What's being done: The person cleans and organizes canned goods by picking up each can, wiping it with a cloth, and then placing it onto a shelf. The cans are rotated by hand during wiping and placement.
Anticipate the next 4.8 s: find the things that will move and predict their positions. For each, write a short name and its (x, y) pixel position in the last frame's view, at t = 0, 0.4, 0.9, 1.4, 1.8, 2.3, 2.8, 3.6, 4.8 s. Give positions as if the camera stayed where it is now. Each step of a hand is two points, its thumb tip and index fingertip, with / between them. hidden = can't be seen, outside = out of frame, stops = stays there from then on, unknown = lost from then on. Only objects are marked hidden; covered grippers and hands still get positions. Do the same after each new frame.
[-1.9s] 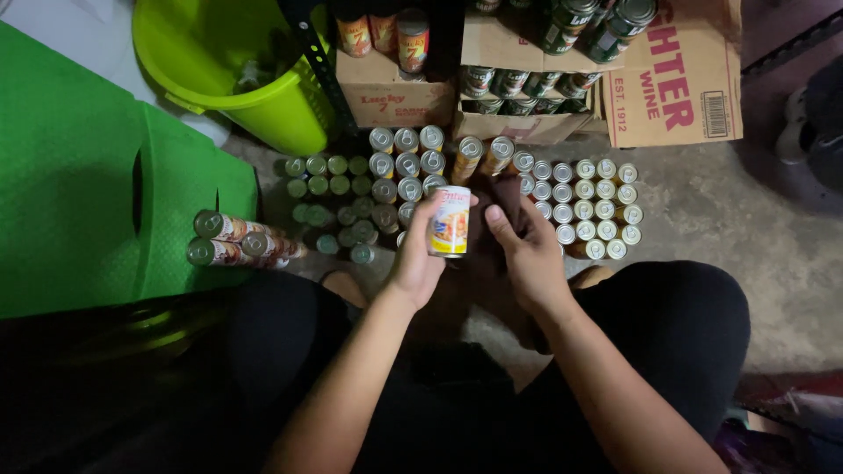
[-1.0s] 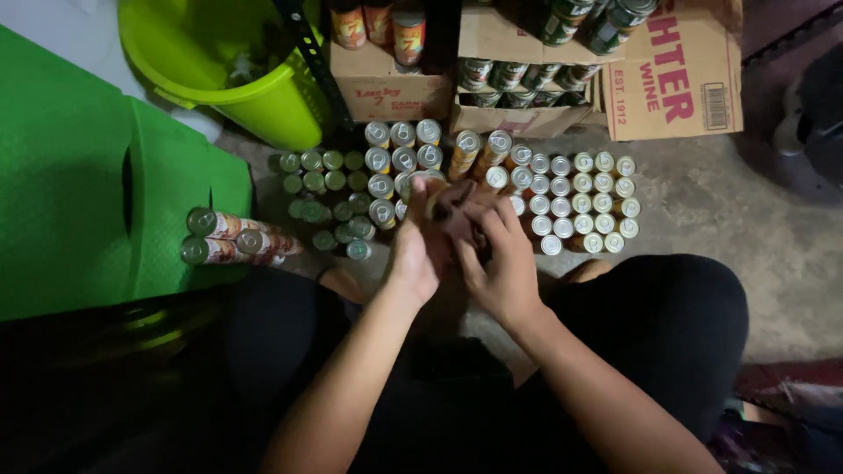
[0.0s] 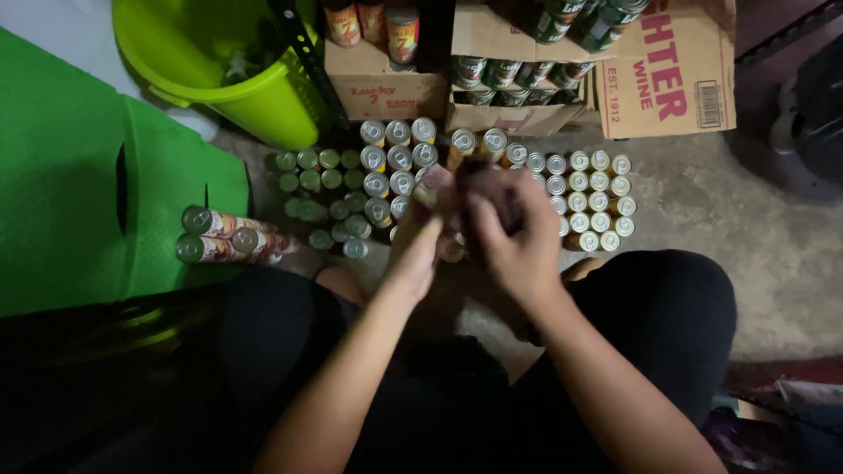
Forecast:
white and yellow tuna can: (433, 192) (433, 206) (439, 208) (436, 216) (443, 216) (439, 209) (434, 220) (425, 212) (474, 187)
dark brown cloth: (482, 198) (463, 209) (462, 208) (455, 217) (451, 229) (452, 233) (464, 220) (485, 215) (519, 205)
left hand: (440, 200)/(450, 178) (448, 227)/(451, 181) (435, 228)/(444, 186) (437, 226)/(449, 187) (435, 230)/(449, 189) (423, 227)/(440, 179) (426, 233)/(450, 191) (429, 227)/(432, 182) (470, 204)/(466, 166)
right hand: (469, 210)/(476, 190) (468, 238)/(462, 210) (466, 238)/(466, 207) (460, 246)/(459, 211) (455, 252)/(455, 224) (455, 253)/(454, 219) (468, 237)/(465, 205) (478, 219)/(482, 203) (493, 210)/(489, 185)

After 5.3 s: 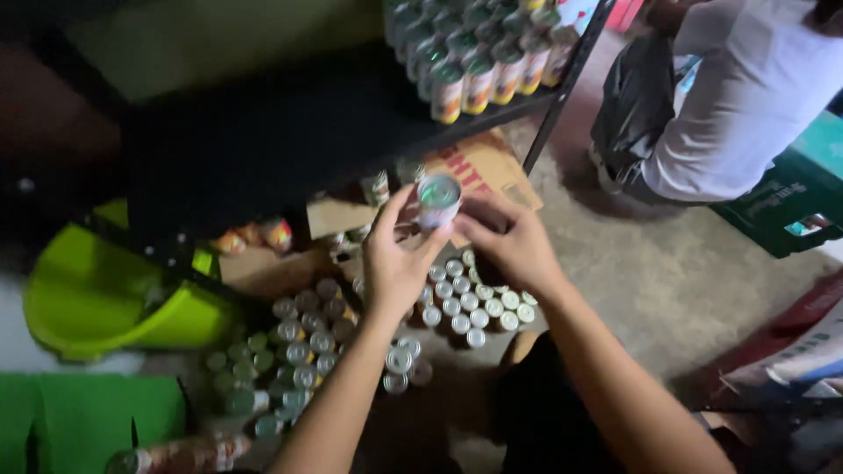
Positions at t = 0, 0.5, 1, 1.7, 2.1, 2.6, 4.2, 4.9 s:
white and yellow tuna can: (439, 203) (528, 37) outside outside outside outside hidden hidden
dark brown cloth: (482, 219) (594, 93) (587, 69) (584, 70) (582, 77) (540, 115) (391, 356) (390, 332)
left hand: (449, 229)/(421, 188) (537, 60)/(510, 19) (593, 2)/outside outside outside (489, 45)/(490, 17) (382, 376)/(367, 361) (305, 405)/(264, 391)
right hand: (460, 224)/(455, 201) (580, 56)/(574, 45) (579, 39)/outside (572, 63)/(595, 19) (568, 69)/(593, 24) (529, 95)/(552, 47) (385, 335)/(378, 357) (402, 323)/(400, 328)

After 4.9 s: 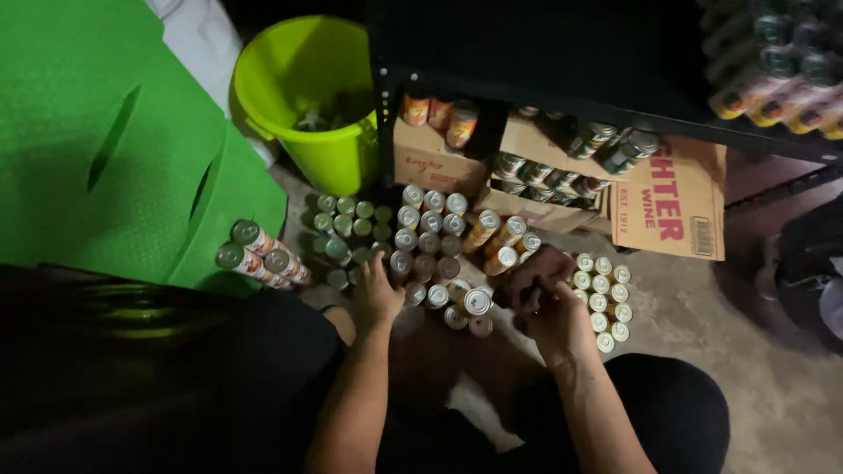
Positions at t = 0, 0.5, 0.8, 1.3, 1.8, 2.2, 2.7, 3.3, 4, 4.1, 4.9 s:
white and yellow tuna can: (339, 250) (325, 248) (317, 247) (418, 213) (449, 312) (454, 282) (461, 309) (462, 314) (461, 300) (459, 301) (445, 299)
dark brown cloth: (533, 280) (509, 322) (496, 316) (491, 286) (470, 285) (455, 298) (477, 284) (491, 288) (498, 261) (494, 275) (473, 281)
left hand: (400, 286)/(378, 251) (342, 250)/(338, 237) (332, 251)/(329, 241) (396, 201)/(405, 177) (438, 262)/(478, 268) (433, 266)/(471, 276) (447, 278)/(471, 280) (448, 282)/(481, 289) (440, 277)/(468, 284) (437, 268)/(463, 281) (413, 256)/(452, 265)
right hand: (550, 282)/(545, 284) (539, 317)/(535, 310) (512, 297)/(487, 288) (511, 266)/(493, 258) (461, 296)/(475, 276) (457, 307)/(467, 291) (476, 295)/(484, 283) (486, 297)/(497, 281) (486, 280)/(496, 270) (486, 285)/(497, 275) (470, 293)/(479, 281)

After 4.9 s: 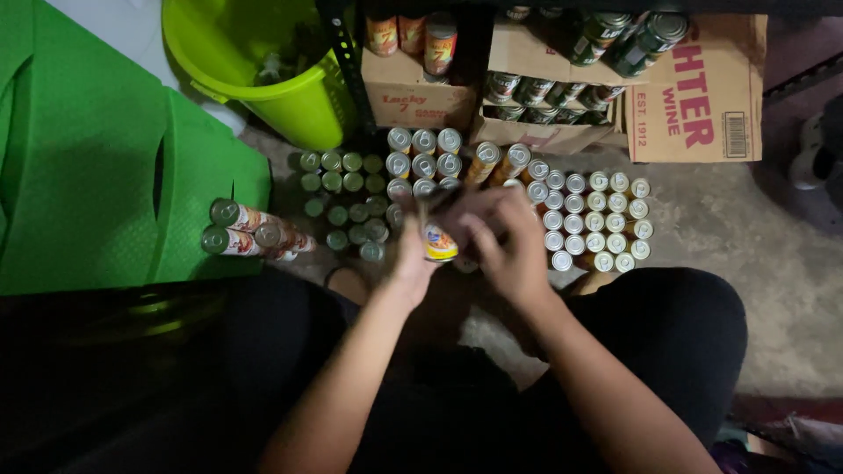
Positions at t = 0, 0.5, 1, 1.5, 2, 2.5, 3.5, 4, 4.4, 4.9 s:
white and yellow tuna can: (439, 237) (436, 231) (446, 237) (427, 202) (432, 203) (428, 204) (431, 208) (430, 197) (438, 203) (447, 218)
dark brown cloth: (464, 215) (453, 220) (471, 204) (476, 223) (464, 240) (465, 228) (476, 232) (471, 241) (503, 229) (493, 226)
left hand: (397, 196)/(443, 197) (416, 192)/(450, 203) (422, 196)/(461, 207) (411, 187)/(434, 182) (422, 206)/(439, 200) (424, 209)/(435, 198) (429, 212)/(436, 197) (433, 207)/(424, 181) (445, 225)/(438, 175) (445, 234)/(449, 190)
right hand: (462, 228)/(470, 213) (454, 232)/(468, 223) (465, 224)/(483, 206) (469, 232)/(488, 212) (463, 257)/(469, 222) (462, 244)/(470, 214) (462, 234)/(466, 221) (464, 231)/(467, 236) (487, 224)/(499, 208) (485, 224)/(508, 197)

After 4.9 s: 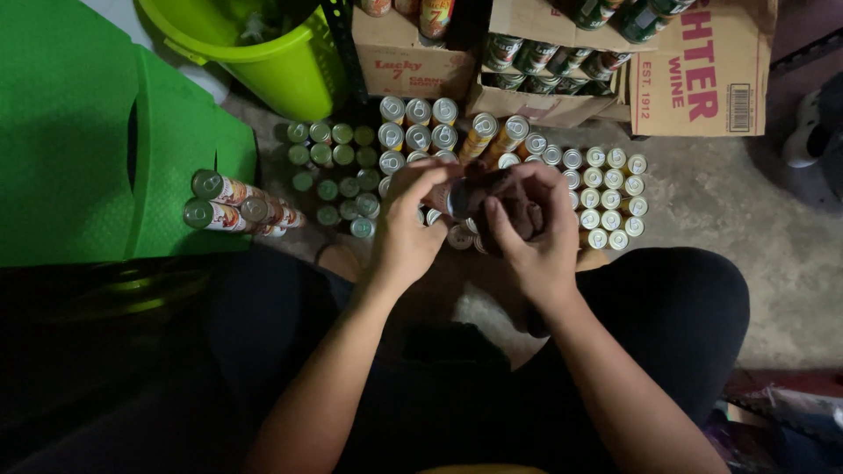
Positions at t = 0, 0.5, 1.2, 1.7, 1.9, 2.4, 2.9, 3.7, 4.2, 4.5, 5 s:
white and yellow tuna can: (448, 198) (450, 192) (447, 200) (439, 200) (435, 203) (433, 201) (438, 214) (434, 194) (425, 188) (427, 180) (497, 187)
dark brown cloth: (498, 207) (474, 224) (480, 205) (477, 211) (476, 201) (469, 216) (475, 209) (525, 197) (512, 212) (514, 212) (555, 199)
left hand: (445, 214)/(452, 168) (430, 219)/(457, 164) (437, 223)/(465, 173) (426, 216)/(452, 174) (427, 218)/(450, 175) (427, 214)/(445, 174) (436, 231)/(442, 187) (433, 205)/(432, 163) (423, 192)/(425, 151) (399, 162)/(435, 153) (509, 196)/(508, 168)
right hand: (489, 205)/(514, 176) (476, 245)/(467, 200) (469, 210)/(476, 204) (464, 222)/(473, 204) (467, 215)/(479, 199) (457, 230)/(465, 210) (467, 213)/(472, 188) (519, 174)/(516, 175) (520, 180)/(516, 177) (498, 193)/(501, 177) (533, 193)/(531, 179)

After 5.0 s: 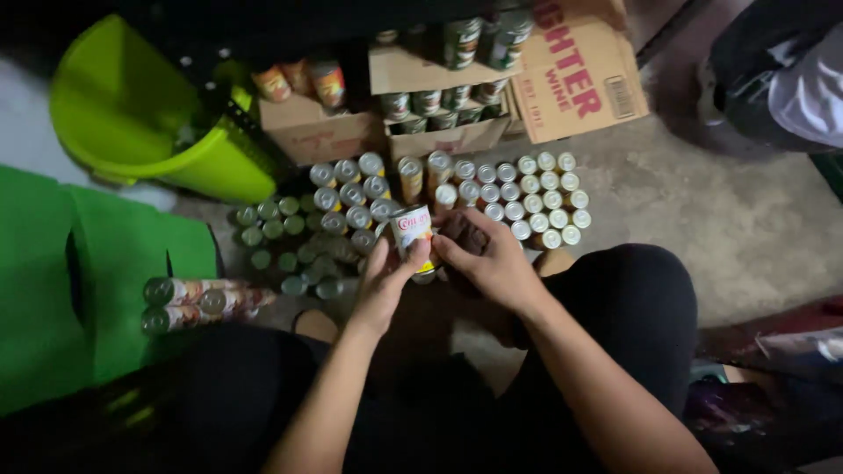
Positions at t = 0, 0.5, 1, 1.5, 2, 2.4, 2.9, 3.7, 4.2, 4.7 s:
white and yellow tuna can: (414, 238) outside outside outside outside outside outside hidden hidden hidden
dark brown cloth: (462, 238) (770, 29) outside outside outside outside outside (629, 112) (484, 208) (482, 199)
left hand: (423, 246)/(422, 217) (726, 28)/outside outside outside outside outside outside (463, 204)/(478, 194) (367, 285)/(360, 276) (320, 288)/(278, 273)
right hand: (440, 239)/(439, 226) outside outside outside outside outside outside (664, 82)/(667, 88) (496, 183)/(487, 171) (512, 188)/(509, 185)

